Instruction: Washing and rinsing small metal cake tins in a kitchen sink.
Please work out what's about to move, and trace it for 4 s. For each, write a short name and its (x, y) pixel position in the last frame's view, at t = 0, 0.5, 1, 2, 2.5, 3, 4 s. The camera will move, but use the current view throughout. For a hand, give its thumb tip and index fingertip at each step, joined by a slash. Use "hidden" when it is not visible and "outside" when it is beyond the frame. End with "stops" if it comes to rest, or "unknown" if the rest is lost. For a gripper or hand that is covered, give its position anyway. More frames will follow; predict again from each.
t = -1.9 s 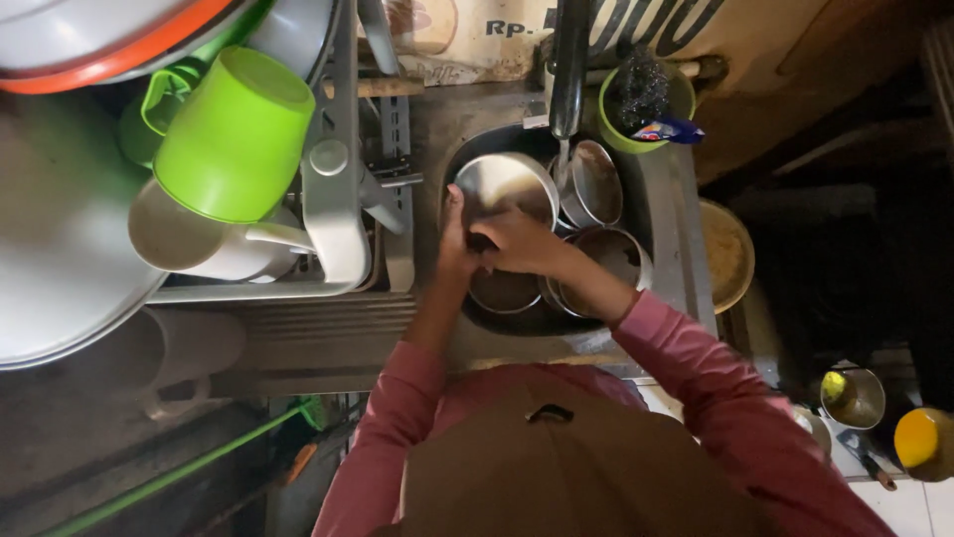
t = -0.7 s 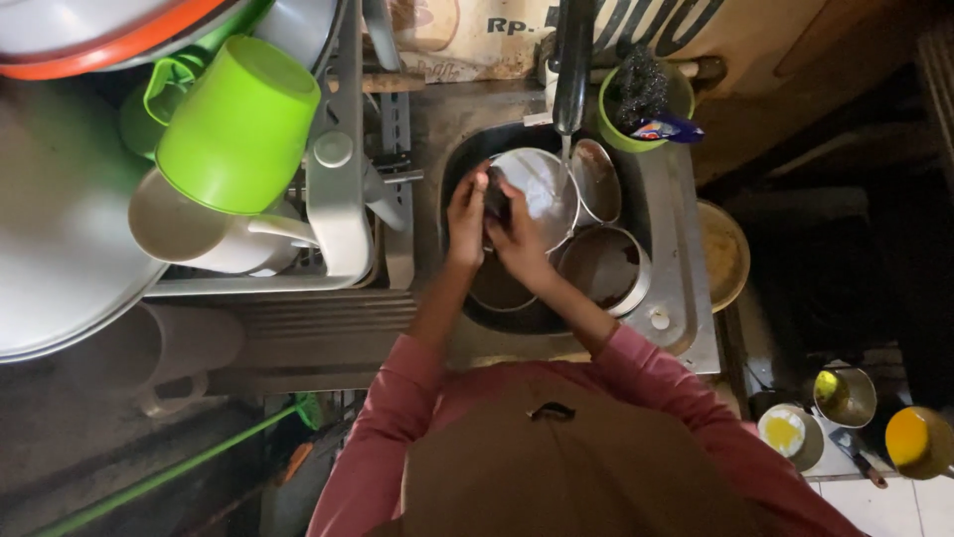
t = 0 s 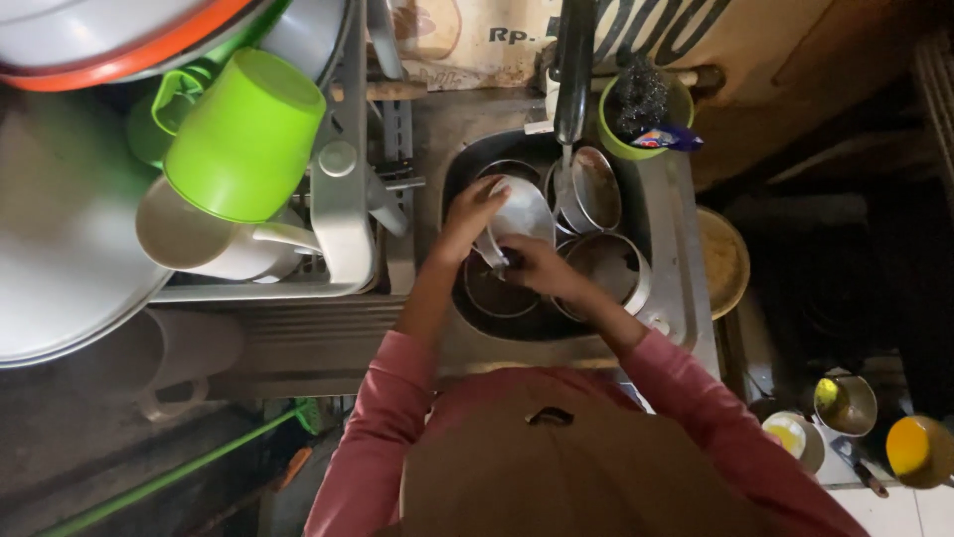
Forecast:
round metal cake tin: (514, 221) (524, 227) (515, 208) (518, 225) (497, 201) (507, 229) (518, 203)
dark scouring pad: (511, 260) (591, 191) (513, 241) (537, 179) (541, 224) (567, 203) hidden
left hand: (501, 184)/(503, 175) (474, 191)/(498, 193) (459, 193)/(483, 188) (491, 198)/(510, 225) (433, 188)/(471, 174) (472, 218)/(491, 206) (477, 219)/(462, 178)
right hand: (506, 276)/(492, 241) (571, 188)/(560, 185) (499, 234)/(510, 224) (518, 179)/(525, 170) (539, 248)/(540, 232) (556, 188)/(543, 194) (553, 252)/(567, 234)

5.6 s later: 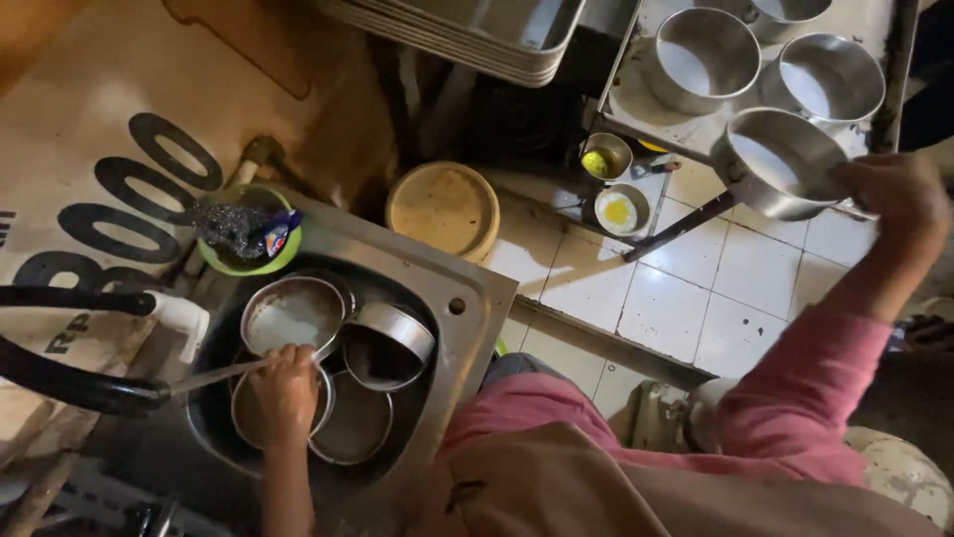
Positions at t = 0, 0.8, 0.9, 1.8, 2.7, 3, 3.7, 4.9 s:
round metal cake tin: (780, 161) (775, 69) (775, 69) (775, 69) hidden hidden hidden hidden
round metal cake tin: (294, 318) (288, 339) (293, 339) (269, 346) (316, 339) (320, 339) (310, 357) (289, 346)
dark scouring pad: hidden hidden hidden hidden (355, 280) (298, 324) (338, 346) (302, 280)
metal cake tin with brown residue: (388, 346) (376, 331) (376, 331) (380, 319) stops
left hand: (310, 363)/(310, 356) (295, 376)/(254, 371) (294, 372)/(257, 374) (277, 394)/(249, 376) (277, 367)/(286, 346) (282, 358)/(291, 334) (277, 368)/(277, 348) (255, 359)/(253, 345)
right hand: (850, 160)/(855, 163) (431, 314)/(417, 305) (407, 348)/(392, 337) (376, 337)/(370, 324) (347, 276)/(334, 268) (319, 333)/(303, 310) (361, 362)/(337, 361) (308, 285)/(299, 272)

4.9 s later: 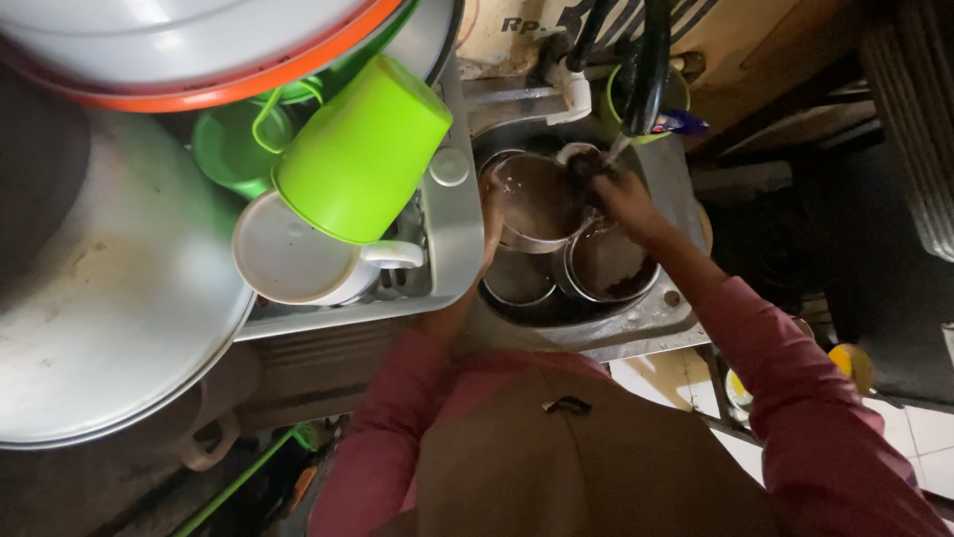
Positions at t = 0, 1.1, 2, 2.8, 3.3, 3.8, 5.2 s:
round metal cake tin: (535, 201) (528, 199) (529, 194) (537, 178) (523, 190) (529, 178) (511, 173)
dark scouring pad: (586, 173) (552, 187) (528, 172) (520, 209) (500, 224) (499, 198) hidden
left hand: (499, 180)/(498, 169) (502, 180)/(498, 159) (492, 170)/(492, 153) (483, 172)/(491, 157) (474, 176)/(478, 157) (467, 170)/(488, 161) (503, 193)/(481, 184)
right hand: (591, 182)/(586, 166) (551, 208)/(549, 195) (547, 187)/(537, 175) (508, 188)/(508, 189) (503, 231)/(494, 214) (497, 186)/(495, 172) (514, 202)/(509, 198)

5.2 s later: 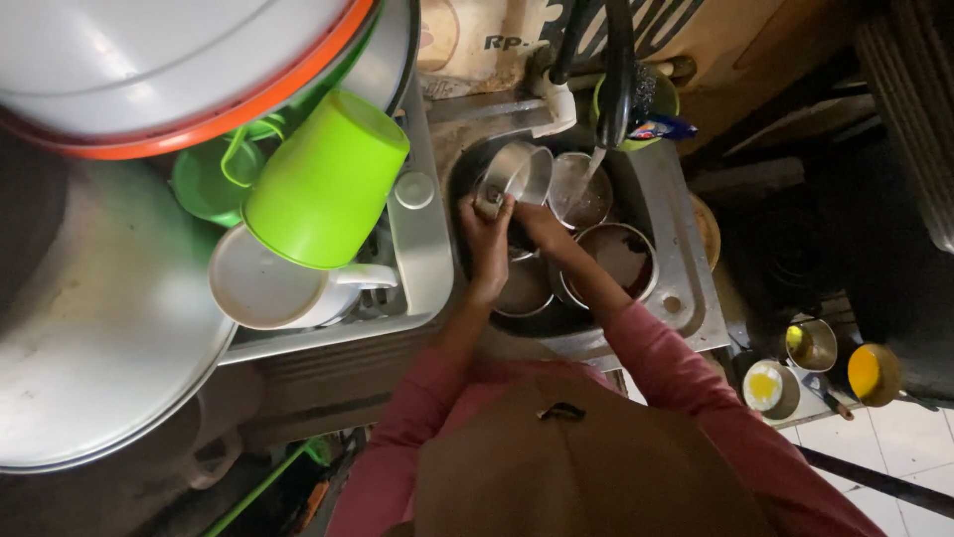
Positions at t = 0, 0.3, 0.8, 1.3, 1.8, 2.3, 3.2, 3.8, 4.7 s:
round metal cake tin: (516, 178) (553, 185) (538, 198) (535, 196) (568, 212) (570, 204) (532, 199) (494, 181) (482, 181)
dark scouring pad: hidden hidden (599, 213) (526, 240) (534, 235) (603, 192) (573, 202) (545, 195) (511, 186)
left hand: (508, 198)/(487, 190) (540, 222)/(530, 198) (485, 193)/(504, 187) (478, 187)/(497, 179) (523, 203)/(537, 192) (531, 174)/(545, 181) (549, 217)/(546, 209) (453, 179)/(462, 166) (484, 199)/(481, 183)
right hand: (521, 206)/(516, 202) (560, 199)/(565, 171) (610, 181)/(590, 182) (515, 233)/(525, 220) (522, 229)/(528, 195) (611, 174)/(597, 163) (568, 192)/(562, 164) (527, 160)/(501, 167) (505, 198)/(506, 169)

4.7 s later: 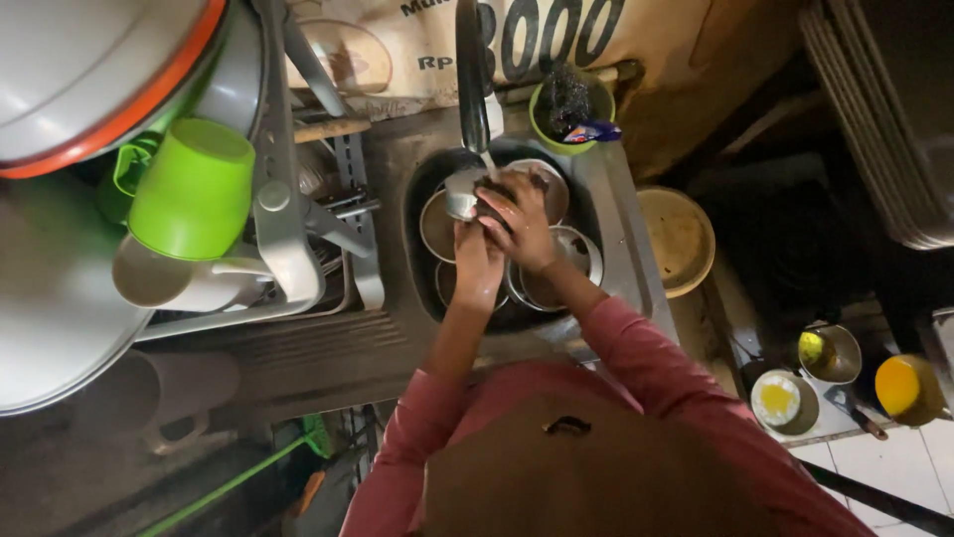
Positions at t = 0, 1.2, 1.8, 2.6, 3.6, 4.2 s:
round metal cake tin: (477, 195) (478, 214) (514, 202) (759, 312) outside outside
metal cake tin with brown residue: (559, 270) (559, 270) (559, 270) (645, 324) hidden hidden
left hand: (478, 212)/(476, 197) (498, 253)/(489, 242) (503, 255)/(508, 246) (609, 313)/(616, 305) outside outside
right hand: (487, 212)/(486, 184) (543, 197)/(533, 201) (550, 214)/(559, 180) (832, 342)/(811, 331) outside outside

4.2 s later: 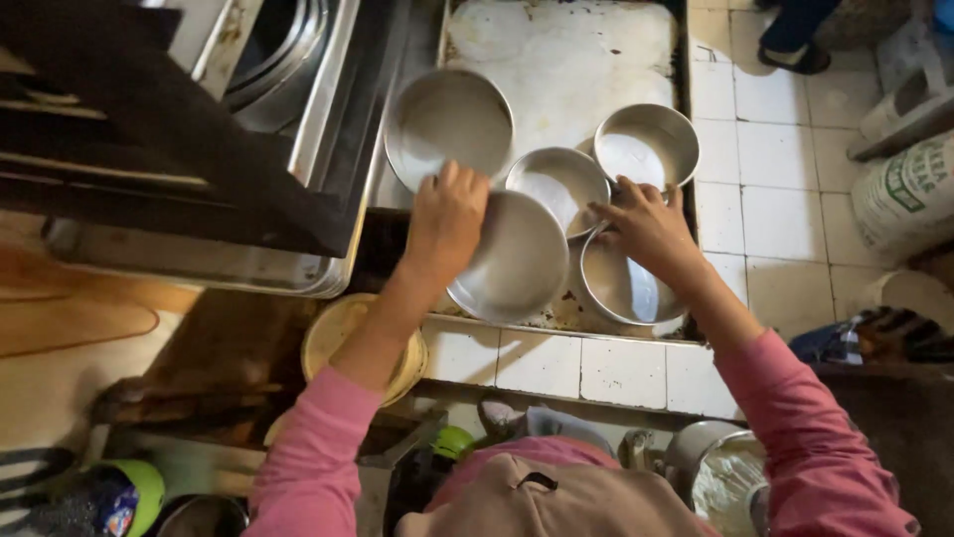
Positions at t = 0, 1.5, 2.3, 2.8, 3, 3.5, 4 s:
round metal cake tin: (505, 257) outside outside outside outside outside outside
round metal cake tin: (449, 131) outside outside stops
round metal cake tin: (647, 148) hidden (404, 501) stops
metal cake tin with brown residue: hidden outside outside (331, 529) stops
left hand: (472, 200)/(478, 191) outside outside outside outside outside outside

